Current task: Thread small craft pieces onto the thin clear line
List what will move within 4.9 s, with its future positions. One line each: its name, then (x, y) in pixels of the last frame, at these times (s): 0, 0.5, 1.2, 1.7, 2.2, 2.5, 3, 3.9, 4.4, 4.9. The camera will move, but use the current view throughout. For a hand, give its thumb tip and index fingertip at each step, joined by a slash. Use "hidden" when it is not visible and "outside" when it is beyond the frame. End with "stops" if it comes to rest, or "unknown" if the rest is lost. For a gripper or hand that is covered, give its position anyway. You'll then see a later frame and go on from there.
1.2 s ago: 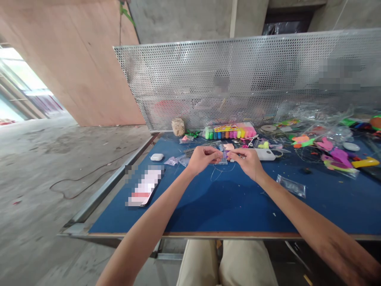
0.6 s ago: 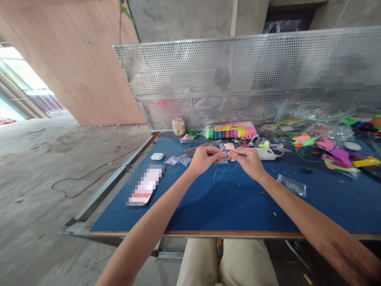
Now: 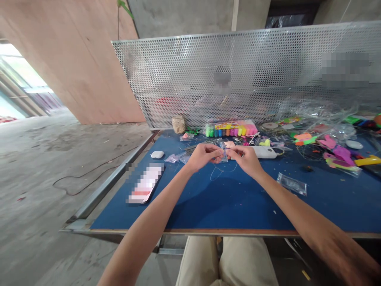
thin clear looped line: (221, 167) (225, 155) (222, 167) (224, 167) (225, 166) (227, 167) (224, 159) (224, 168) (224, 171) (225, 166)
left hand: (224, 152)/(224, 155) (206, 135)/(217, 141) (223, 152)/(224, 152) (223, 153)/(223, 153) (225, 153)/(224, 153) (225, 155)/(225, 154) (223, 149)/(225, 150) (226, 153)/(225, 153) (227, 157)/(225, 159) (224, 153)/(223, 155)
right hand: (228, 151)/(227, 157) (235, 146)/(231, 153) (230, 150)/(228, 159) (229, 151)/(231, 163) (229, 151)/(228, 158) (229, 151)/(229, 159) (231, 147)/(229, 156) (228, 152)/(228, 157) (231, 148)/(226, 149) (231, 135)/(229, 138)

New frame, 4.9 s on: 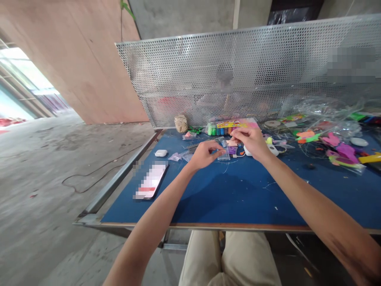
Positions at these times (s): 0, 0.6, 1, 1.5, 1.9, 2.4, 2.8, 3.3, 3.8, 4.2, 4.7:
thin clear looped line: (227, 164) (228, 166) (228, 163) (226, 161) (224, 155) (219, 157) (223, 161) (227, 164) (221, 158) (220, 161) (222, 167)
left hand: (226, 151)/(225, 153) (224, 148)/(224, 151) (221, 147)/(223, 148) (221, 148)/(222, 149) (219, 145)/(220, 147) (211, 141)/(211, 144) (219, 144)/(219, 146) (225, 149)/(227, 151) (213, 143)/(214, 146) (216, 147)/(217, 148) (225, 156)/(226, 157)
right hand: (232, 133)/(231, 136) (234, 145)/(229, 143) (230, 145)/(224, 139) (228, 147)/(224, 147) (228, 152)/(226, 154) (232, 149)/(229, 152) (228, 151)/(225, 156) (234, 147)/(229, 156) (237, 145)/(234, 142) (227, 155)/(224, 156) (237, 141)/(240, 148)

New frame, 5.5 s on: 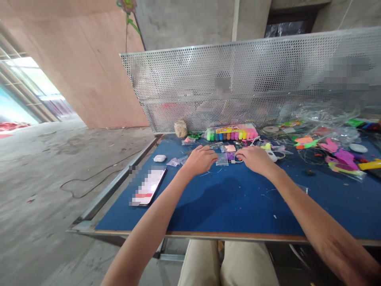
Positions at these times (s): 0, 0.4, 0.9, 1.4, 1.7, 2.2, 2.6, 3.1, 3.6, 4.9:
thin clear looped line: (218, 171) (218, 176) (218, 181) (215, 186) (215, 185) (215, 186) (216, 189) (218, 189) (216, 189) (202, 183)
left hand: (217, 159)/(217, 161) (217, 157)/(217, 158) (218, 163)/(219, 165) (218, 167)/(221, 170) (217, 166)/(219, 169) (217, 167)/(223, 170) (216, 172)/(221, 176) (224, 173)/(223, 176) (224, 173)/(223, 177) (211, 168)/(211, 175)
right hand: (241, 155)/(236, 156) (225, 159)/(217, 152) (227, 162)/(224, 164) (228, 165)/(227, 168) (233, 160)/(231, 163) (227, 165)/(224, 168) (225, 172)/(223, 174) (228, 170)/(226, 173) (230, 168)/(229, 171) (248, 163)/(249, 166)

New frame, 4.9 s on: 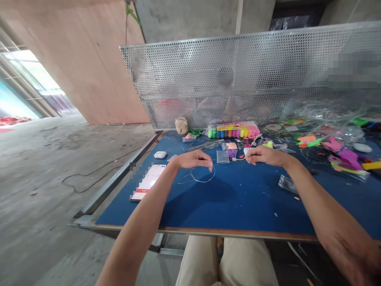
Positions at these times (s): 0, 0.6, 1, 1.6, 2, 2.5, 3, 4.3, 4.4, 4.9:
thin clear looped line: (202, 180) (210, 167) (221, 174) (217, 181) (216, 182) (212, 179) (213, 179) (227, 166) (228, 166) (230, 163)
left hand: (212, 165)/(212, 172) (211, 151)/(212, 156) (223, 154)/(225, 157) (227, 164)/(229, 170) (224, 164)/(225, 168) (219, 162)/(220, 167) (218, 163)/(219, 168) (223, 158)/(225, 160) (224, 159)/(225, 161) (222, 155)/(225, 152)
right hand: (249, 160)/(251, 164) (269, 132)/(267, 135) (232, 151)/(227, 149) (234, 153)/(234, 154) (235, 155)/(234, 157) (240, 147)/(238, 149) (250, 141)/(248, 141) (228, 153)/(226, 157) (227, 154)/(226, 159) (231, 150)/(229, 153)

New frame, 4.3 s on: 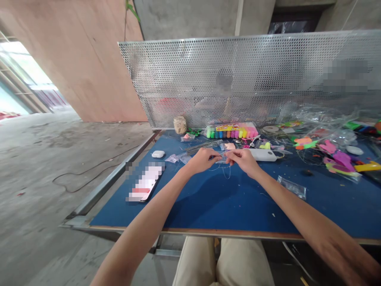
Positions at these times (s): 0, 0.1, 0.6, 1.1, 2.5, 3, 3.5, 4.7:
left hand: (221, 158)/(223, 160) (223, 159)/(224, 161) (221, 155)/(224, 153) (220, 148)/(222, 149) (227, 155)/(225, 155) (225, 158)/(226, 153) (225, 160)/(227, 157) (223, 160)/(225, 160)
right hand: (227, 154)/(225, 157) (226, 154)/(224, 159) (230, 151)/(228, 153) (234, 146)/(232, 148) (230, 155)/(230, 159) (230, 155)/(229, 157) (229, 156)/(228, 159) (228, 156)/(229, 164)

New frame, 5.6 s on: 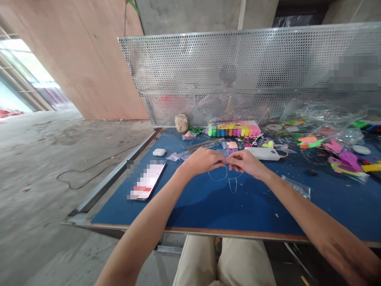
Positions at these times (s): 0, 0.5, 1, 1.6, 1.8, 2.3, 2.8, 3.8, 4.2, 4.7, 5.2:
thin clear looped line: (226, 176) (226, 176) (228, 177) (229, 176) (230, 169) (229, 168) (228, 165) (231, 166) (230, 169) (230, 161) (227, 168)
left hand: (224, 165)/(225, 164) (224, 162)/(222, 163) (225, 162)/(222, 163) (225, 160)/(223, 160) (225, 159)/(225, 158) (230, 159)/(229, 159) (228, 154)/(228, 157) (226, 155)/(225, 161) (228, 154)/(227, 159) (229, 150)/(229, 150) (224, 150)/(223, 152)
right hand: (226, 160)/(226, 165) (226, 160)/(228, 168) (227, 160)/(230, 168) (227, 158)/(229, 167) (230, 155)/(230, 163) (230, 155)/(228, 160) (229, 156)/(227, 160) (228, 158)/(226, 162) (229, 155)/(228, 162) (233, 148)/(232, 155) (232, 153)/(229, 153)

